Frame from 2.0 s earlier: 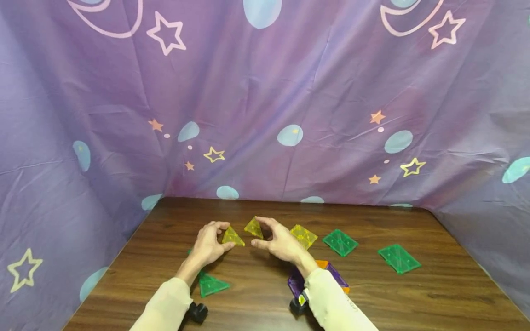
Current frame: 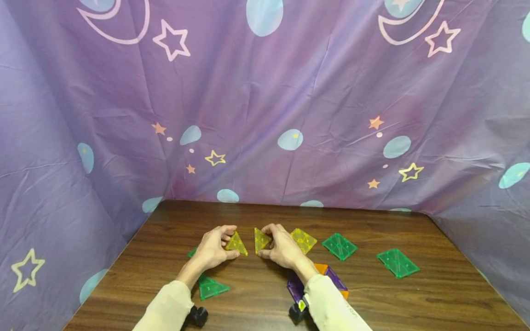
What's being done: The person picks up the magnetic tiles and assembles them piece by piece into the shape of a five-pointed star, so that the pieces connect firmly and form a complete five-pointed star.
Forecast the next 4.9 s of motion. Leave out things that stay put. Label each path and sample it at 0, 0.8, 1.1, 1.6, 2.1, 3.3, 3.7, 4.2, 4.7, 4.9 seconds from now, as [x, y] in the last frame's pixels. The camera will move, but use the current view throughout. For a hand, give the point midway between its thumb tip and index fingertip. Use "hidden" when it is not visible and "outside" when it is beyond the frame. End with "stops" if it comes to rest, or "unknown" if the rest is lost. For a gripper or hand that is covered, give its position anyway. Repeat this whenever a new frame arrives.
yellow triangular magnetic tile: [237, 245] [247, 243] [255, 237] stops
green triangular magnetic tile: [193, 253] [193, 253] [193, 253] [193, 253] [193, 253] [196, 253] [200, 257] [201, 257] stops
green triangular magnetic tile: [210, 288] [210, 288] [210, 288] [210, 288] [210, 288] [227, 278] [230, 265] [230, 267] [233, 260] [231, 261]
left hand: [247, 239] [256, 241] [255, 242] [234, 236] [213, 248] [213, 248] [218, 252] [218, 252] [219, 255] [220, 257]
right hand: [268, 241] [265, 240] [271, 235] [271, 236] [266, 229] [232, 278] [239, 257] [238, 265] [242, 258] [241, 259]

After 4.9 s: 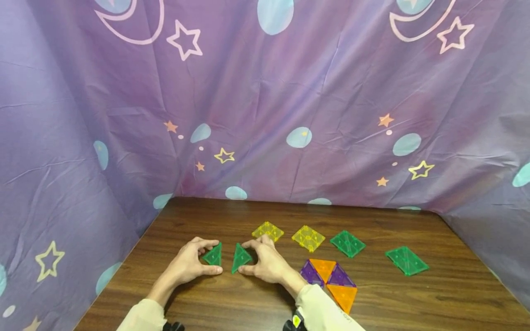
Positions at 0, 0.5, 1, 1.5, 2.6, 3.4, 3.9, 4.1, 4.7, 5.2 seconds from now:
left hand: [229, 253] [233, 256] [235, 258] [235, 258] [235, 259] [299, 269] [316, 277] [317, 278] [317, 280] [316, 276]
right hand: [250, 255] [246, 256] [245, 256] [264, 230] [352, 254] [349, 280] [347, 280] [348, 279] [349, 266] [346, 271]

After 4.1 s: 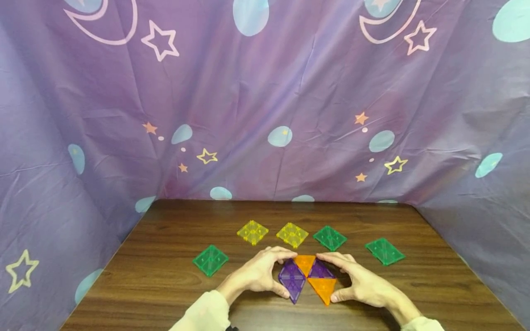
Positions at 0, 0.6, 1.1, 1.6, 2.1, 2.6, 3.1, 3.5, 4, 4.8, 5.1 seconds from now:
right hand: [330, 272] [330, 259] [327, 264] [331, 263] [326, 264] [319, 267] [312, 270] [312, 274] [312, 274] [329, 256] [372, 240]

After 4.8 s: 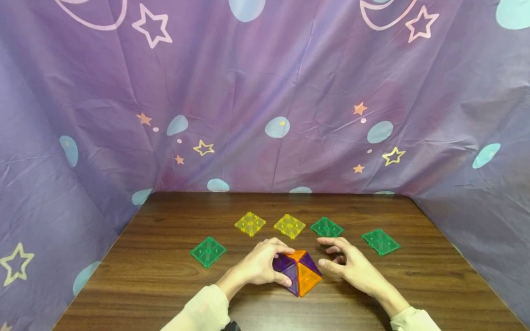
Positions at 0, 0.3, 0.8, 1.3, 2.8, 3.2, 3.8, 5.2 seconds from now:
green two-tile magnetic diamond: [381, 242] [381, 242] [378, 242] [354, 253] [329, 255] [329, 257] [329, 255] [326, 250]
left hand: [300, 265] [299, 265] [298, 268] [314, 256] [327, 251] [328, 247] [333, 242] [323, 238]
right hand: [326, 247] [368, 231] [377, 237] [352, 249] [336, 251] [335, 251] [334, 253] [343, 241]

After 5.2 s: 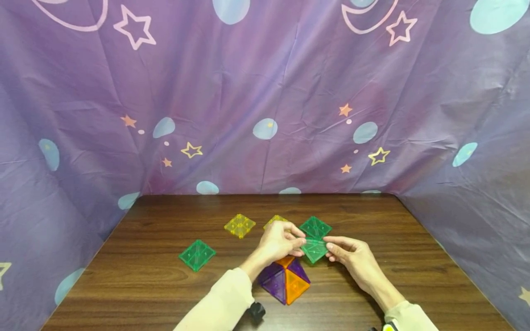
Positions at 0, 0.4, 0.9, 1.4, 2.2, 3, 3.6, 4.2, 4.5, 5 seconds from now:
green two-tile magnetic diamond: [314, 249] [311, 249] [314, 250] [312, 255] [308, 259] [306, 264] [307, 264] [306, 268] stops
green two-tile magnetic diamond: [316, 227] [316, 227] [316, 227] [316, 227] [316, 227] [316, 227] [316, 227] [316, 227] [315, 230] [308, 241]
left hand: [312, 238] [308, 239] [299, 249] [297, 264] [296, 253] [296, 254] [297, 254] [297, 258] [298, 260] [295, 238]
right hand: [332, 240] [329, 241] [331, 238] [328, 243] [325, 248] [322, 255] [328, 237] [326, 225] [324, 229] [325, 232]

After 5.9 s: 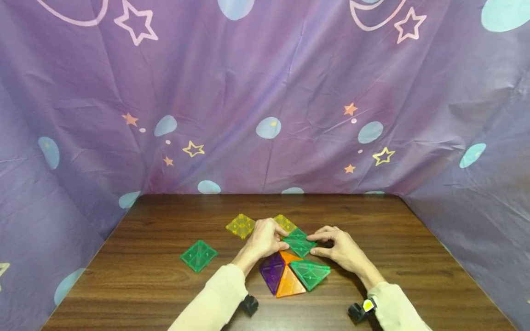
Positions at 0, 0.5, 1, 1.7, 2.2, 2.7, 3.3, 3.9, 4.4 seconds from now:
green two-tile magnetic diamond: [300, 243] [304, 243] [303, 243] [305, 242] [307, 243] [307, 244] [307, 245] [308, 251] [307, 255]
left hand: [297, 237] [296, 237] [299, 239] [300, 240] [302, 236] [300, 235] [288, 264] [292, 257] [292, 257]
right hand: [315, 242] [319, 243] [321, 243] [322, 237] [324, 236] [323, 235] [324, 235] [324, 238] [323, 239]

